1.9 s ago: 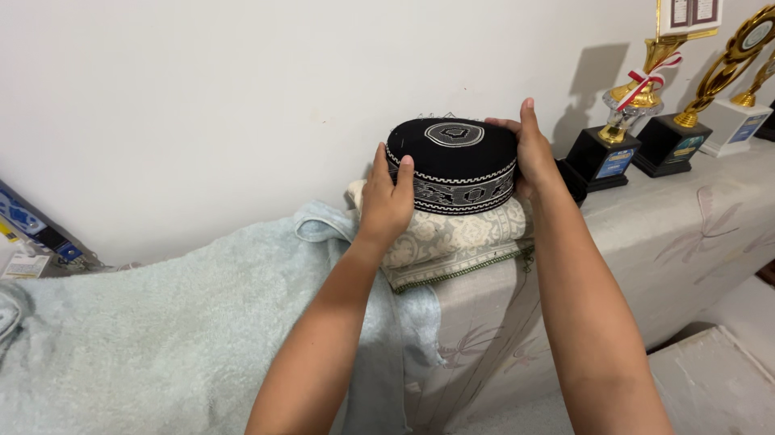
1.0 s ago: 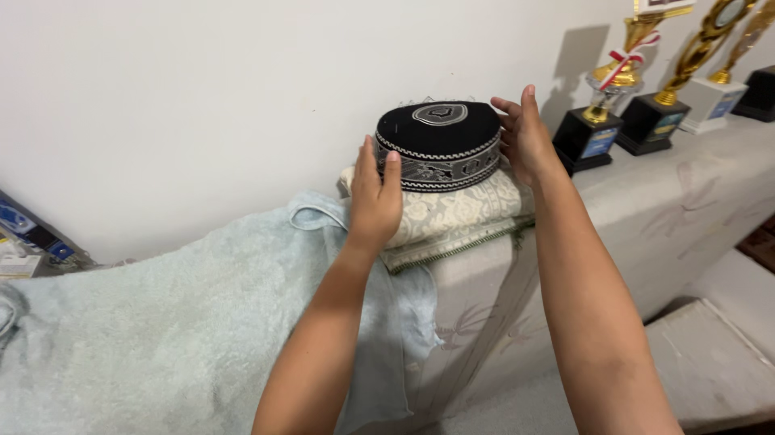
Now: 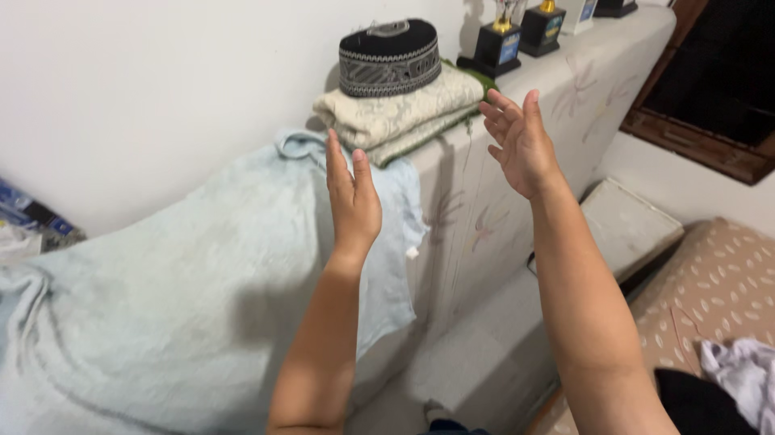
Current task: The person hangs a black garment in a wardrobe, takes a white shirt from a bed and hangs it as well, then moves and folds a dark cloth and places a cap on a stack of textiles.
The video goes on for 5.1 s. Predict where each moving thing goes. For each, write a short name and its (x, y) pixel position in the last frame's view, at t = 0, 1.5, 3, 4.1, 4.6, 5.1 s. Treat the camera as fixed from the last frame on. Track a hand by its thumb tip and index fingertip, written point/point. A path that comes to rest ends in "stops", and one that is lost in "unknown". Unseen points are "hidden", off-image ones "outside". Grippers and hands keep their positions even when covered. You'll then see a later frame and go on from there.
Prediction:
black cloth with maroon border: (696, 407) (696, 407) (696, 407) (696, 407) outside outside
left hand: (358, 152)/(332, 130) outside outside outside outside outside
right hand: (539, 94)/(491, 93) outside outside outside outside outside

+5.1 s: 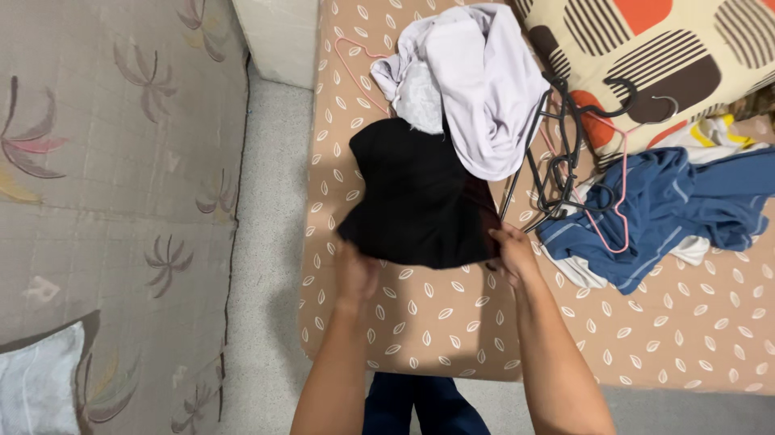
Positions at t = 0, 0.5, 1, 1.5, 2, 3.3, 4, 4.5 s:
black cloth with maroon border: (418, 201) (432, 249) (443, 267) (423, 268) (401, 270) (399, 277) (401, 277) (435, 264)
left hand: (354, 233)/(364, 215) (348, 309)/(353, 297) (397, 350)/(367, 320) (312, 302)/(309, 289) (294, 314)/(264, 305) (315, 283)/(281, 272) (309, 300)/(303, 264) (431, 309)/(442, 260)
right hand: (493, 230)/(486, 227) (516, 289)/(510, 285) (501, 297)/(518, 279) (446, 270)/(460, 240) (441, 264)/(456, 236) (439, 273)/(460, 247) (368, 259)/(377, 228) (454, 220)/(436, 222)

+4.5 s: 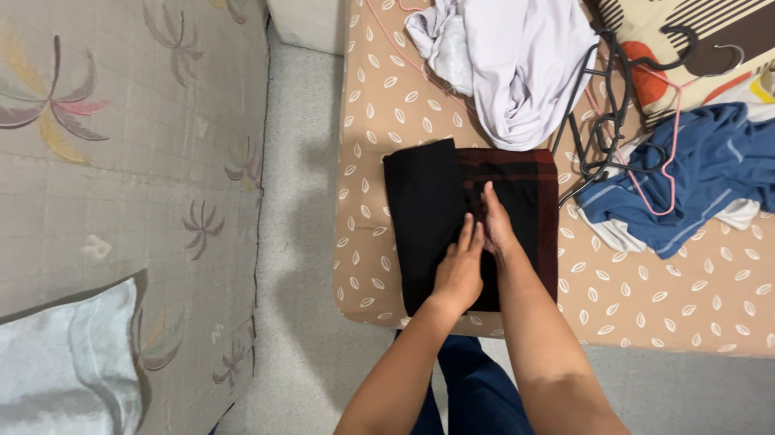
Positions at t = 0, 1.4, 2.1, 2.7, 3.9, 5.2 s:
black cloth with maroon border: (470, 230) (466, 224) (506, 214) (501, 215) (475, 220) (456, 227)
left hand: (466, 274)/(477, 225) (428, 258)/(416, 217) (550, 297)/(547, 250) (538, 293)/(523, 251) (407, 202)/(420, 176) (429, 233)/(414, 205)
right hand: (486, 187)/(467, 189) (472, 202)/(482, 175) (536, 181)/(531, 169) (522, 185)/(546, 160) (500, 260)/(527, 255) (497, 226)/(515, 199)

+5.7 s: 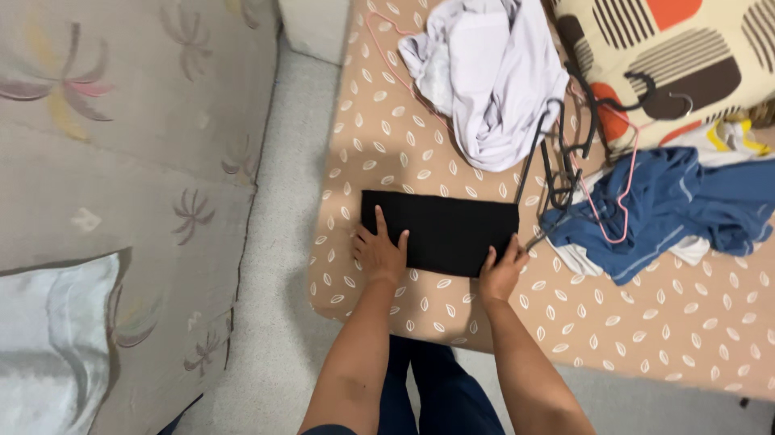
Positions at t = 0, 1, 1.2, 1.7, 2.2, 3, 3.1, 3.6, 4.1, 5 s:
black cloth with maroon border: (438, 233) (348, 278) (267, 300) hidden hidden hidden hidden hidden hidden hidden
left hand: (406, 232)/(377, 206) (307, 311)/(267, 286) (214, 346)/(159, 319) outside unknown
right hand: (492, 249)/(513, 233) (417, 240)/(401, 229) (403, 226)/(357, 213) outside unknown

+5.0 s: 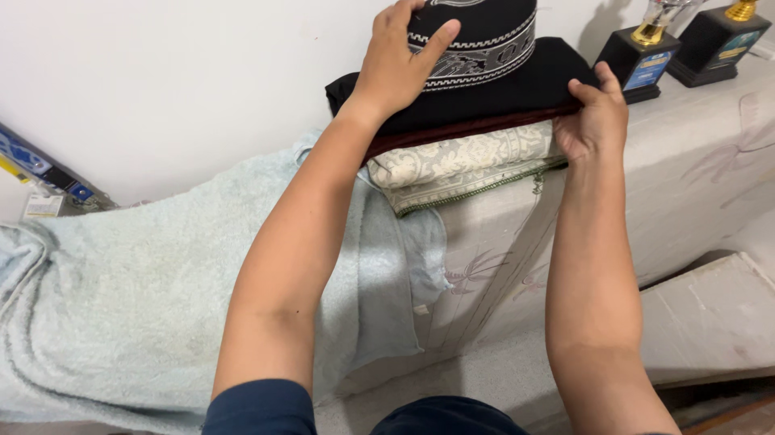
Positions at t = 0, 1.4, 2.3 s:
black embroidered cap: (470, 39) (458, 51) (440, 55)
black cloth with maroon border: (466, 100) (446, 112) (446, 112)
left hand: (456, 36)/outside (421, 48)/(386, 10) (469, 142)/(424, 74)
right hand: (575, 84)/(601, 63) (529, 36)/(535, 3) (517, 122)/(547, 84)

